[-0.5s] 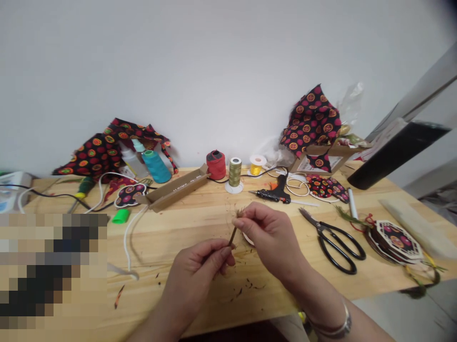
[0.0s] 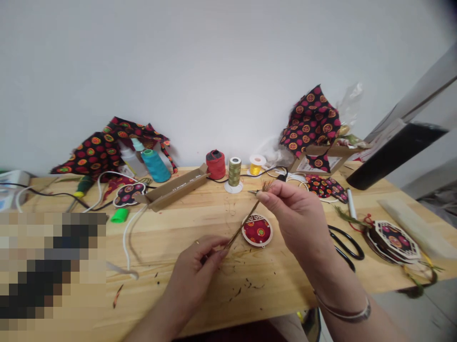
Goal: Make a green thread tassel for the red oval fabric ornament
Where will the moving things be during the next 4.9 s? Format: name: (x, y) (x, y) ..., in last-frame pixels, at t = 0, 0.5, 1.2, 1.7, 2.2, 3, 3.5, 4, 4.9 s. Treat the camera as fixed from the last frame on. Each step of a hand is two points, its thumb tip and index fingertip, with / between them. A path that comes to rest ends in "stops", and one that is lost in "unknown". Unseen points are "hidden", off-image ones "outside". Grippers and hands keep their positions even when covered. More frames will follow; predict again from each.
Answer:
bundle of green threads: (243, 224) (235, 234) (221, 259) (215, 260) (212, 272) (217, 269) (208, 269) (205, 263) (209, 258)
black scissors: (338, 239) (338, 239) (338, 239) (338, 239) (338, 239) (338, 239) (338, 239) (325, 234) (262, 276)
left hand: (225, 247)/(230, 241) (231, 250)/(247, 262) (228, 262)/(223, 277) (223, 258)/(221, 262) (224, 258)/(222, 265) (225, 261)/(223, 286) (217, 261)/(221, 275) (211, 254)/(213, 265) (217, 258)/(218, 263)
right hand: (258, 194)/(267, 207) (239, 229)/(237, 239) (214, 327)/(223, 326) outside outside (226, 258)/(219, 231) (263, 210)/(257, 204) (341, 248)/(334, 240) (274, 279)/(254, 312)

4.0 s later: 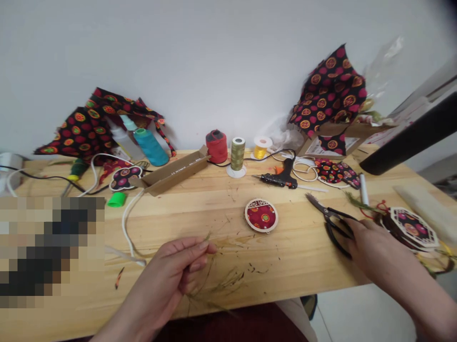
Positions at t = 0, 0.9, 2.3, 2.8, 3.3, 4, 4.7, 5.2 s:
bundle of green threads: (206, 249) (210, 245) (206, 249) (213, 265) (213, 259) (213, 251) (214, 248) (198, 239)
black scissors: (334, 220) (268, 267) (285, 264) (335, 229) stops
left hand: (212, 240)/(214, 251) (218, 245)/(219, 250) (216, 246)/(216, 256) (201, 274)/(218, 265) unknown
right hand: (350, 234)/(342, 226) (283, 270)/(258, 298) (270, 285)/(285, 281) (334, 235)/(342, 244) (300, 216)/(288, 209) (290, 207)/(286, 213) (288, 210)/(283, 216) (266, 238)/(253, 239)

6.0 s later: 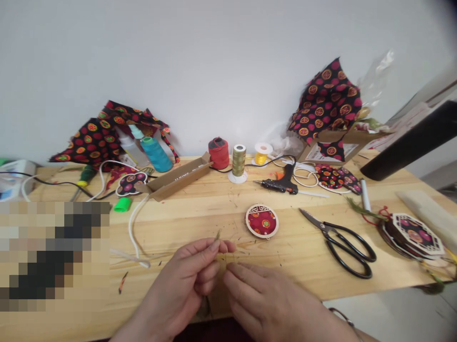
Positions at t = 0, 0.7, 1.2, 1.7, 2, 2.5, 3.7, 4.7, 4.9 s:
bundle of green threads: (216, 243) (223, 247) (222, 242) (226, 245) (223, 245) (206, 240) (209, 234) (229, 243) (231, 244)
left hand: (221, 242)/(232, 249) (230, 246)/(237, 257) (229, 242)/(231, 257) (233, 245)/(234, 260) (231, 246)/(230, 262) (217, 238)/(219, 245) (218, 230)/(225, 233) (237, 247)/(243, 264) (238, 249)/(243, 272)
right hand: (234, 310)/(231, 302) (239, 245)/(236, 241) (229, 263)/(224, 270) (237, 239)/(239, 253) (250, 231)/(254, 245) (297, 224)/(296, 233) outside (237, 242)/(236, 255) (238, 240)/(240, 254)

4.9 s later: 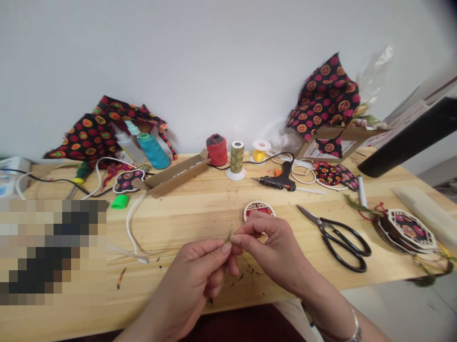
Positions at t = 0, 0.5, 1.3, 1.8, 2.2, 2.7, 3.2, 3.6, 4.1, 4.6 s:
bundle of green threads: (228, 239) (229, 242) (233, 251) (234, 246) (234, 241) (232, 240) (233, 249) (235, 247) (235, 245) (230, 233)
left hand: (235, 244)/(240, 266) (237, 246)/(239, 263) (238, 253)/(247, 262) (238, 247)/(243, 267) (236, 246)/(241, 261) (236, 243)/(239, 262) (239, 248)/(244, 269) (240, 249)/(247, 260) (240, 249)/(244, 265) (230, 241)/(236, 241)
right hand: (236, 236)/(237, 249) (235, 235)/(227, 235) (230, 244)/(238, 251) (231, 237)/(239, 248) (240, 226)/(228, 238) (236, 238)/(234, 239) (233, 249)/(237, 249) (233, 241)/(239, 247) (235, 238)/(239, 244) (238, 226)/(229, 220)

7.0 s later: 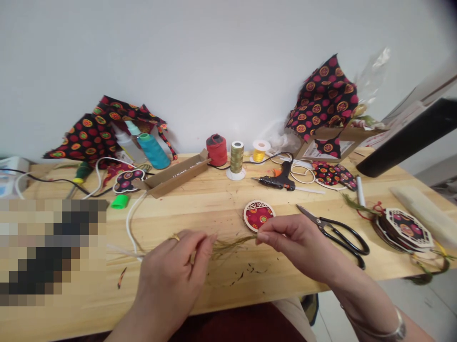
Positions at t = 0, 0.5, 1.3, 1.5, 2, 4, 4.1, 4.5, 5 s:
bundle of green threads: (236, 243) (233, 248) (233, 249) (233, 248) (232, 246) (223, 243) (223, 243) (224, 244) (214, 247)
black scissors: (329, 231) (329, 231) (329, 231) (329, 231) (329, 231) hidden (262, 269) (263, 270) (266, 276)
left hand: (214, 243)/(216, 244) (190, 211)/(196, 228) (228, 260)/(247, 237) (222, 262)/(245, 238) (228, 249)/(229, 275) (223, 245)/(228, 252) (224, 245)/(228, 252) (221, 245)/(227, 252) (218, 238)/(219, 245)
right hand: (258, 234)/(264, 252) (250, 242)/(263, 261) (247, 249)/(233, 265) (247, 252)/(234, 268) (259, 225)/(251, 219) unknown

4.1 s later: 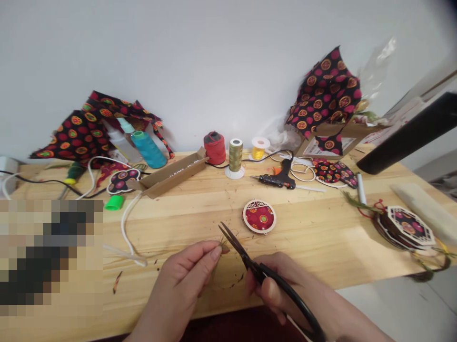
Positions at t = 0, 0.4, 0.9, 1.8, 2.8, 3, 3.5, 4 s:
bundle of green threads: (222, 245) (223, 246) (213, 250) (222, 241) (210, 245) (215, 236) (212, 228) (209, 226)
black scissors: (263, 274) (264, 274) (267, 279) (266, 305) (337, 232) (344, 224) stops
red oval fabric ornament: (259, 217) (259, 217) (259, 217) (259, 217) (259, 217) (259, 217) (256, 215) (251, 208)
left hand: (223, 248)/(227, 255) (220, 248)/(226, 255) (216, 240)/(218, 248) (223, 242)/(226, 246) (208, 220)/(211, 219) (219, 205)/(223, 207) (215, 184)/(219, 188) (211, 184)/(215, 187)
right hand: (259, 289)/(256, 297) (261, 289)/(256, 297) (260, 318)/(275, 311) outside/(290, 328) (314, 211)/(310, 215) (259, 214)/(254, 219) (266, 234)/(253, 194) (257, 221)/(248, 185)

